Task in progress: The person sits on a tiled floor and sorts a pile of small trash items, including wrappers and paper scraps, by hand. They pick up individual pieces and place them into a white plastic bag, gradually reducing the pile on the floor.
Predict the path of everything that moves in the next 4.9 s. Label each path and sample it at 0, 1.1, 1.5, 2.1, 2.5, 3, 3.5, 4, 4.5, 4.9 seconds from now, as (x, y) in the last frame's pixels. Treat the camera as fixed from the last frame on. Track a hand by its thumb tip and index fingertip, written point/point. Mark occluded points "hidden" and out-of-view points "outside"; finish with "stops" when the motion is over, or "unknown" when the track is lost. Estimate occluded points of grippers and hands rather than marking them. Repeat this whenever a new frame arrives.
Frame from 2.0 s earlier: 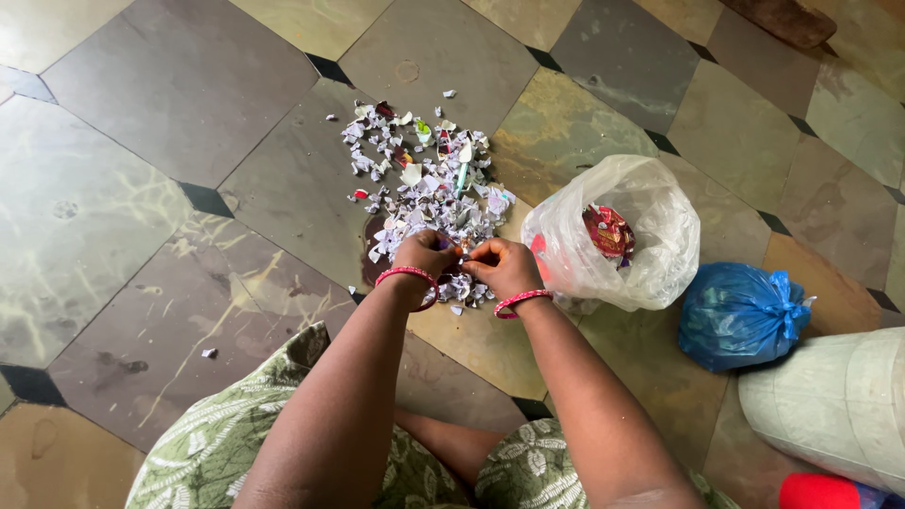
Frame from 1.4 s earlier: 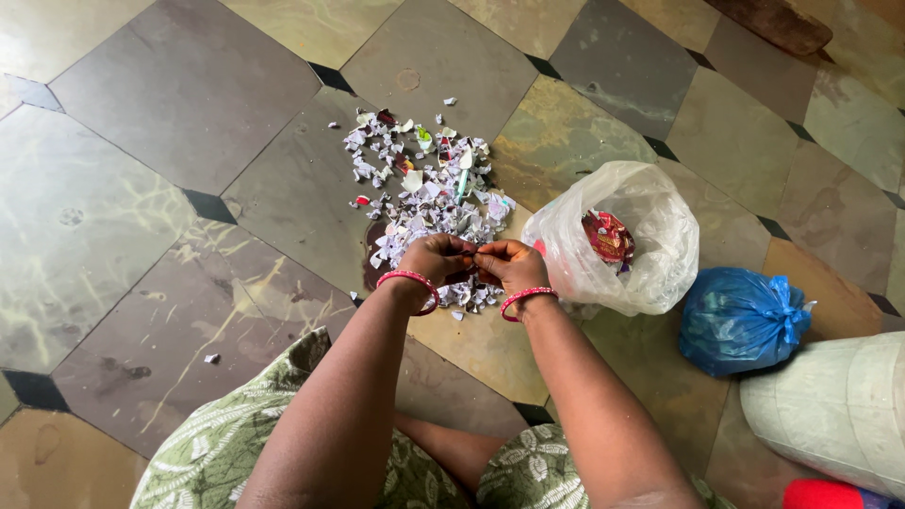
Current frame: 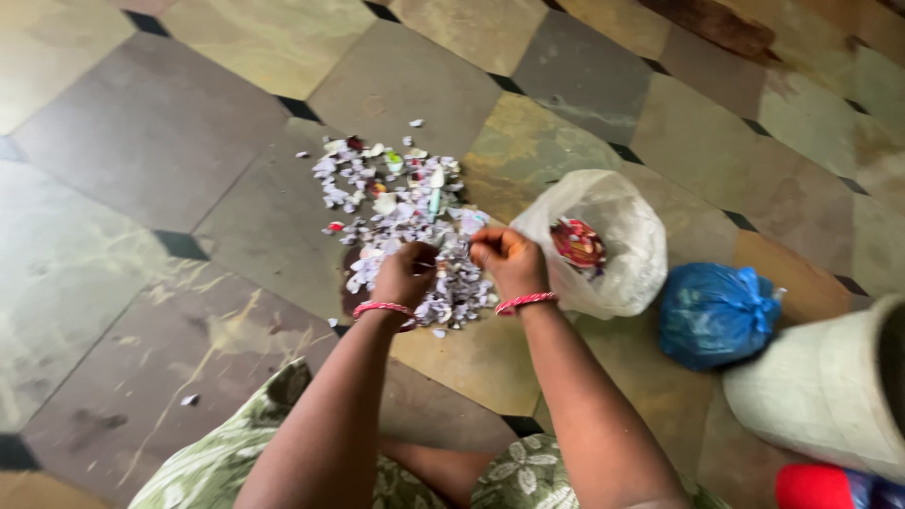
teal plastic stick: (434, 201) (434, 201) (434, 201) (442, 195) (453, 263) (559, 219) (577, 269) stops
small reddish wrapper scrap: (471, 240) (570, 217) hidden hidden hidden hidden hidden hidden hidden hidden
left hand: (434, 266)/(435, 254) (415, 253)/(403, 234) (403, 247)/(381, 221) (405, 243)/(394, 226) (448, 246)/(445, 244) (427, 247)/(424, 235) (420, 247)/(416, 241) (407, 239)/(389, 211) (409, 244)/(397, 222) (411, 247)/(402, 225)
right hand: (475, 247)/(474, 237) (575, 223)/(573, 213) (427, 229)/(427, 204) (444, 216)/(439, 203) (461, 276)/(459, 262) (575, 221)/(578, 210) (614, 242)/(625, 234) (462, 259)/(455, 242) (438, 292)/(430, 259) (442, 282)/(441, 273)

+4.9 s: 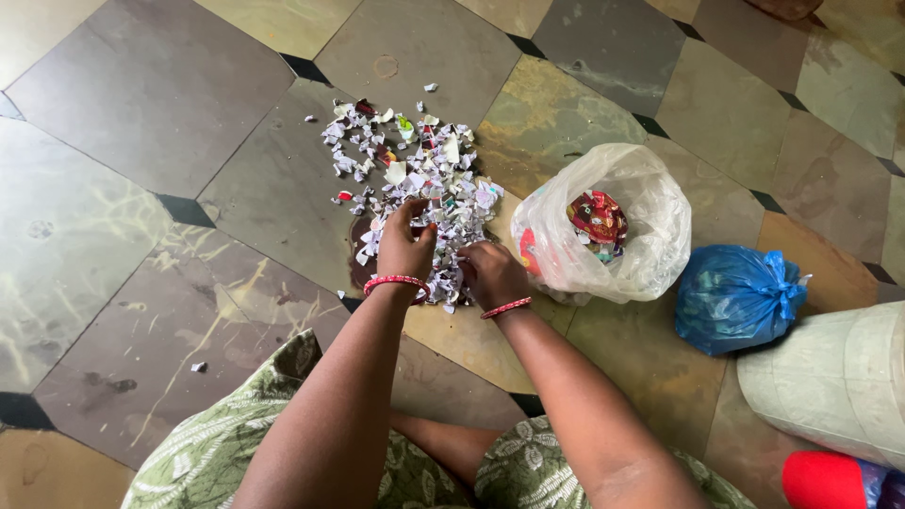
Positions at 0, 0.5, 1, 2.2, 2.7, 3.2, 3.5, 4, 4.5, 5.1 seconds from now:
small white scrap: hidden (461, 241) (460, 243) (613, 177) (601, 224) hidden hidden hidden hidden hidden
left hand: (432, 227)/(424, 204) (457, 246)/(455, 244) (452, 240)/(456, 244) (434, 224)/(435, 223) (435, 231)/(434, 227) (437, 229)/(434, 223) (426, 219)/(425, 214) (416, 211)/(415, 204) (407, 239)/(369, 220) (410, 229)/(398, 211)
right hand: (463, 264)/(461, 254) (469, 246)/(463, 239) (461, 253)/(460, 235) (604, 180)/(609, 174) (613, 241)/(611, 225) (573, 192)/(585, 161) (466, 281)/(461, 281) (467, 271)/(456, 263) (478, 275)/(474, 231) (468, 273)/(469, 254)

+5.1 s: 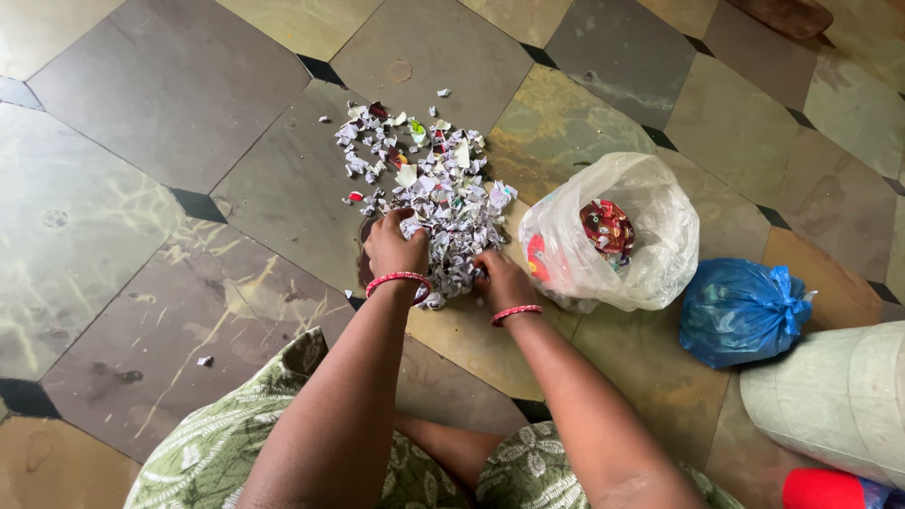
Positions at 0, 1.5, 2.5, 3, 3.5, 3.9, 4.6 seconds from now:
small white scrap: hidden (473, 243) (637, 201) hidden hidden hidden hidden
cream paper piece: (406, 175) (406, 175) (406, 175) (439, 181) (477, 188) (511, 194) hidden
left hand: (420, 234)/(409, 215) (471, 254)/(468, 249) (406, 230)/(405, 214) (399, 192)/(400, 164) (388, 186)/(398, 177) (491, 198)/(491, 184) (417, 195)/(407, 175)
right hand: (476, 280)/(478, 260) (483, 250)/(480, 237) (651, 203)/(637, 193) (535, 203)/(531, 191) (528, 201)/(525, 192) (501, 203)/(510, 179) (594, 209)/(603, 181)

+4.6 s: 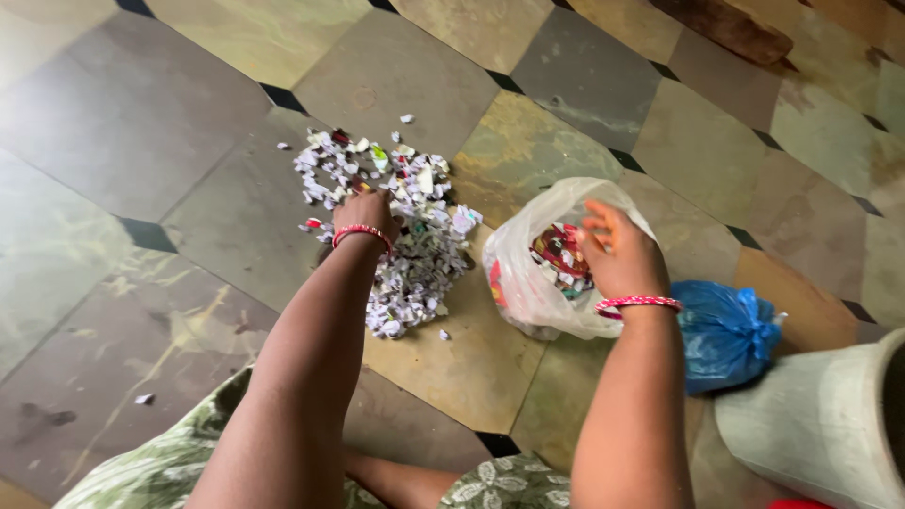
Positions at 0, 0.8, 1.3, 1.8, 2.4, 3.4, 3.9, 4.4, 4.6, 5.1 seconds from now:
pale lilac paper piece: hidden (519, 224) (603, 218) (619, 254) (576, 254) stops
red and orange wrapper piece: (362, 188) (362, 188) (362, 188) (362, 188) (362, 188) (554, 202) hidden hidden hidden hidden
left hand: (398, 222)/(388, 201) (507, 226)/(503, 221) (430, 203)/(440, 196) (360, 197)/(374, 186) (378, 201)/(388, 185) (396, 257)/(382, 234) (339, 248)/(332, 234) (380, 276)/(378, 245) (382, 291)/(396, 268) (383, 258)/(389, 243)
right hand: (578, 236)/(587, 206) (516, 242)/(526, 214) (598, 221)/(589, 216) (638, 263)/(619, 243) (622, 217)/(621, 203) (554, 207)/(556, 199) (617, 229)/(616, 222) (432, 322)/(416, 279) (459, 310)/(434, 300) (439, 311)/(444, 303)

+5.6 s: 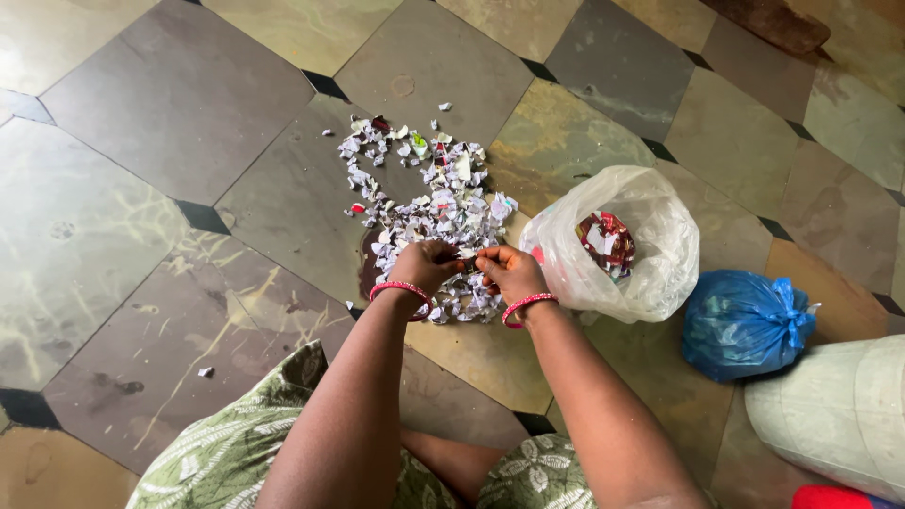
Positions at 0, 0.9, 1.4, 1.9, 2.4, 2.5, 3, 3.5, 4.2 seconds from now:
white and dark wrapper scrap: (468, 253) (468, 256) (616, 189) hidden hidden hidden hidden hidden hidden
left hand: (461, 267)/(454, 255) (463, 258)/(459, 256) (427, 233)/(425, 223) (425, 231)/(425, 221) (427, 226)/(424, 217) (427, 227)/(425, 217) (430, 226)/(428, 217) (433, 231)/(433, 222) (465, 252)/(462, 255)
right hand: (480, 262)/(476, 256) (477, 259)/(474, 253) (614, 197)/(615, 184) (516, 275)/(505, 247) (503, 284)/(496, 265) (501, 283)/(498, 259) (489, 284)/(492, 257) (486, 274)/(482, 268) (480, 264)/(475, 248)

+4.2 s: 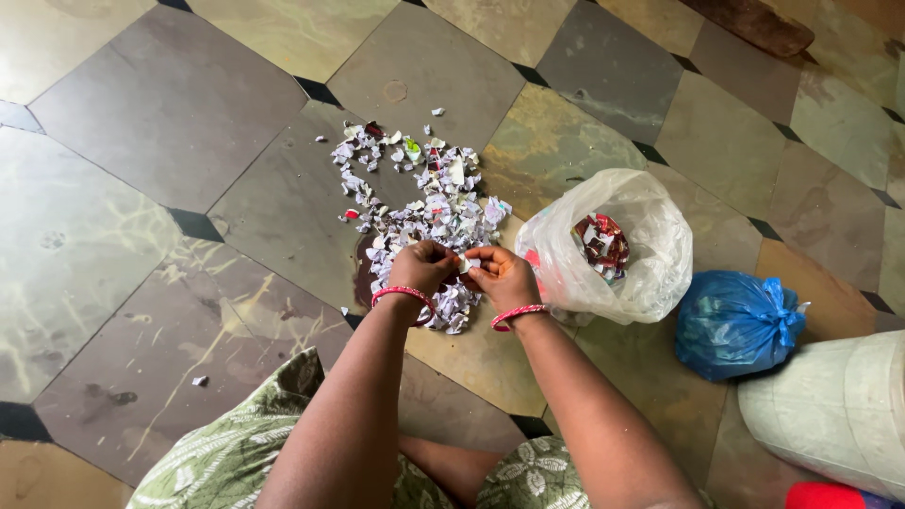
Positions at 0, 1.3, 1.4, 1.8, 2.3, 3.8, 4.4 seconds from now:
left hand: (456, 258)/(453, 260) (461, 261)/(465, 259) (459, 258)/(465, 256) (456, 252)/(459, 257) (461, 259)/(462, 256) (429, 250)/(430, 235) (479, 218)/(462, 190)
right hand: (472, 270)/(467, 253) (470, 262)/(485, 259) (469, 262)/(486, 260) (468, 270)/(468, 259) (470, 266)/(476, 253) (636, 203)/(639, 186) (601, 202)/(604, 185)

